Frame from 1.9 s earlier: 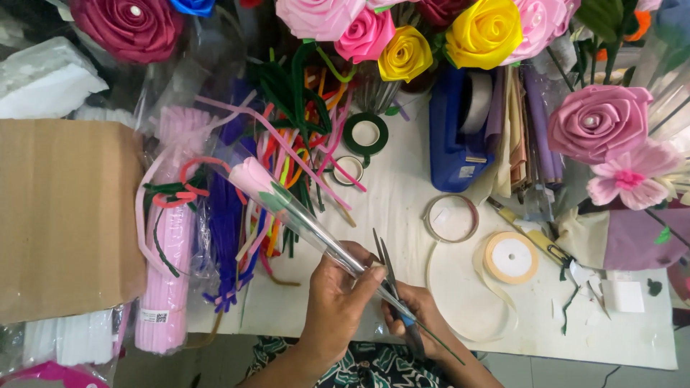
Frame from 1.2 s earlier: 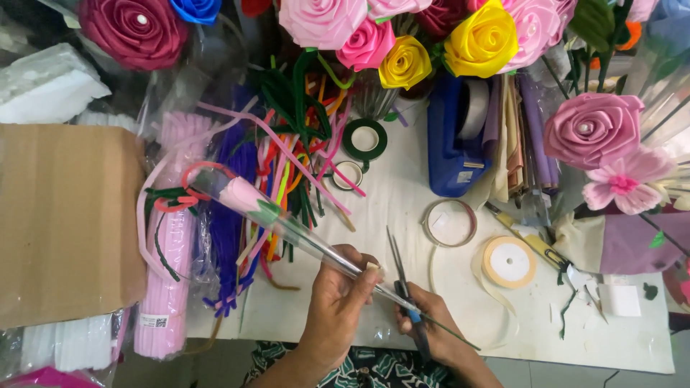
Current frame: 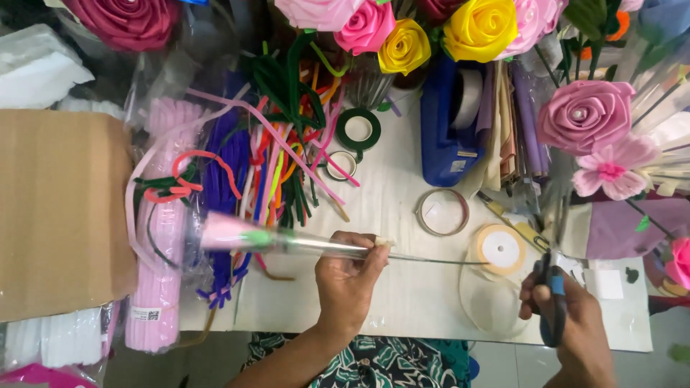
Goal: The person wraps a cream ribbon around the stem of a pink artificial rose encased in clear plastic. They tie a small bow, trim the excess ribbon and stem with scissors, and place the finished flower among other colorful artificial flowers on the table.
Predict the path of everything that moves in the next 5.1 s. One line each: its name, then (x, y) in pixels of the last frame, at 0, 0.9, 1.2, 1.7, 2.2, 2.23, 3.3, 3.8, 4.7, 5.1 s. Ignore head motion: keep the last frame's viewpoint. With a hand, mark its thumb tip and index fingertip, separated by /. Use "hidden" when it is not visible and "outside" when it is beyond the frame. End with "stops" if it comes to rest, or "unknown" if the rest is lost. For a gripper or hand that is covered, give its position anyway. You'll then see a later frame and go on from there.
pink rose in clear plastic sleeve with cream bow: (307, 246) (288, 272) (293, 271) (301, 267) (299, 266) (299, 266) (300, 270) (303, 270) (310, 266) (313, 266)
blue-handled scissors: (552, 259) (429, 328) (417, 324) (408, 305) (403, 304) (403, 304) (404, 305) (405, 302) (406, 296) (409, 298)
left hand: (385, 250)/(374, 245) (363, 281)/(359, 273) (363, 275)/(364, 272) (373, 269)/(373, 267) (372, 265)/(372, 263) (373, 265)/(373, 263) (375, 265)/(377, 264) (380, 265)/(382, 264) (384, 269)/(386, 268) (387, 268)/(389, 268)
right hand: (537, 286)/(526, 282) (427, 366)/(460, 369) (417, 350)/(449, 356) (398, 335)/(429, 337) (393, 330)/(421, 331) (393, 330)/(420, 332) (392, 330)/(422, 338) (396, 327)/(426, 335) stops

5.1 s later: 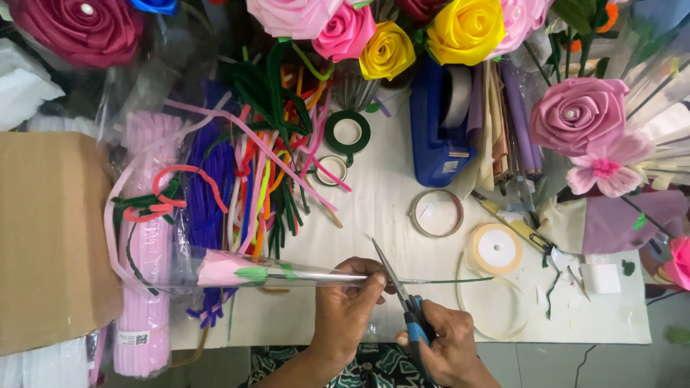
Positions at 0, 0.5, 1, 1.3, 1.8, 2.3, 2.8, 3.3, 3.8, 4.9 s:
pink rose in clear plastic sleeve with cream bow: (307, 276) (306, 262) (315, 259) (320, 251) (345, 222) (358, 209) (353, 213) (361, 216) (356, 217) (358, 222)
blue-handled scissors: (408, 303) (536, 265) (425, 192) (422, 199) stops
left hand: (383, 274)/(386, 274) (375, 299)/(364, 290) (376, 316)/(367, 291) (376, 306)/(373, 281) (385, 276)/(392, 254) (389, 267)/(386, 242) (387, 262)/(383, 246) (384, 277)/(382, 247) (381, 280)/(377, 245) (382, 291)/(384, 255)
right hand: (396, 329)/(429, 336) (523, 309)/(532, 308) (420, 212)/(458, 201) (419, 225)/(456, 208) (408, 293)/(400, 316) (401, 270)/(395, 279) (396, 266)/(388, 280) (396, 266)/(388, 273) (379, 275)/(377, 275) (390, 270)/(390, 288)

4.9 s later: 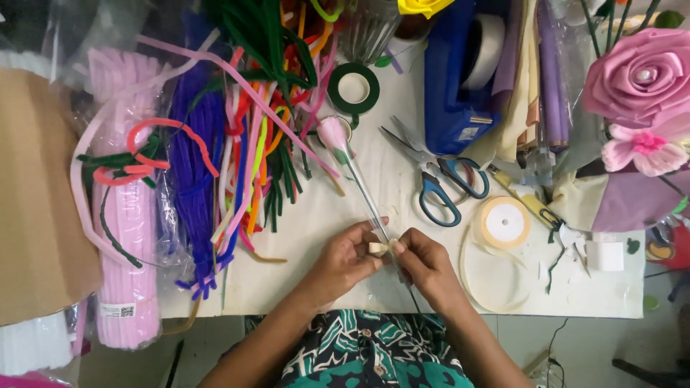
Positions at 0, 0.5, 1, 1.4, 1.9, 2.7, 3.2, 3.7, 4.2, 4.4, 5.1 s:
pink rose in clear plastic sleeve with cream bow: (363, 191) (361, 192) (364, 194) (365, 194) (370, 192) (559, 185) outside outside outside outside outside
left hand: (387, 265)/(390, 226) (386, 249)/(384, 238) (388, 251)/(387, 237) (381, 250)/(381, 253) (380, 242)/(380, 250) (458, 326)/(458, 218) (444, 308)/(456, 274) (367, 248)/(373, 230) (367, 248)/(373, 234) (367, 250)/(375, 239) (367, 250)/(375, 240)
right hand: (395, 243)/(394, 261) (395, 252)/(397, 264) (396, 246)/(395, 258) (396, 249)/(398, 259) (399, 244)/(398, 254) (486, 292)/(456, 280) outside/(676, 304) unknown

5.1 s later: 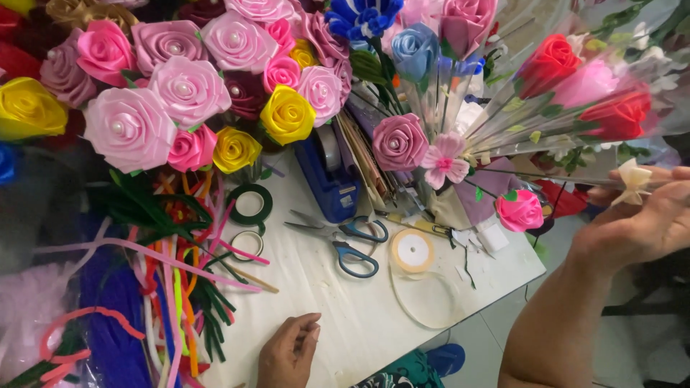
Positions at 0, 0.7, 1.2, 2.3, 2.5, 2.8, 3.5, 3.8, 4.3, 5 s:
pink rose in clear plastic sleeve with cream bow: (663, 181) (625, 154) (632, 158) (640, 159) (654, 189) (665, 174) (638, 152) (618, 171) (608, 160) (535, 113)
bunch of assorted artificial flowers in clear sleeves: (485, 108) (485, 108) (485, 108) (485, 108) (485, 108) (485, 108) (472, 94) stops
left hand: (314, 331)/(318, 318) (314, 330)/(316, 319) (312, 332)/(316, 318) (316, 329)/(319, 317) (356, 312)/(361, 297) (431, 239)/(452, 220) (431, 191)/(440, 150) (455, 168)/(441, 148) (453, 169)/(438, 142) (439, 158)/(431, 143)
right hand: (676, 187)/(666, 171) (581, 148)/(573, 143) (607, 152)/(598, 142) (626, 153)/(619, 142) (658, 186)/(634, 170) (657, 171)/(652, 156) (642, 159)/(630, 142) (587, 165)/(586, 155) (577, 153)/(573, 144) (465, 153)/(471, 160)

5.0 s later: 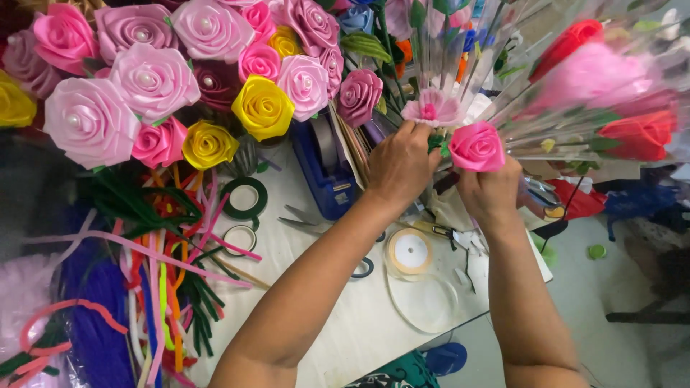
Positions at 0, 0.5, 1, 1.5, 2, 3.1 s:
pink rose in clear plastic sleeve with cream bow: (544, 108) (508, 132) hidden hidden hidden hidden
bunch of assorted artificial flowers in clear sleeves: (474, 86) (472, 89) (403, 117) stops
left hand: (439, 154)/(431, 138) (437, 171)/(439, 148) (391, 249)/(391, 220) outside outside outside
right hand: (467, 150)/(474, 158) (450, 166)/(460, 180) (472, 186)/(473, 184) (335, 266)/(326, 254) (187, 304)/(167, 267) (200, 286)/(182, 245)

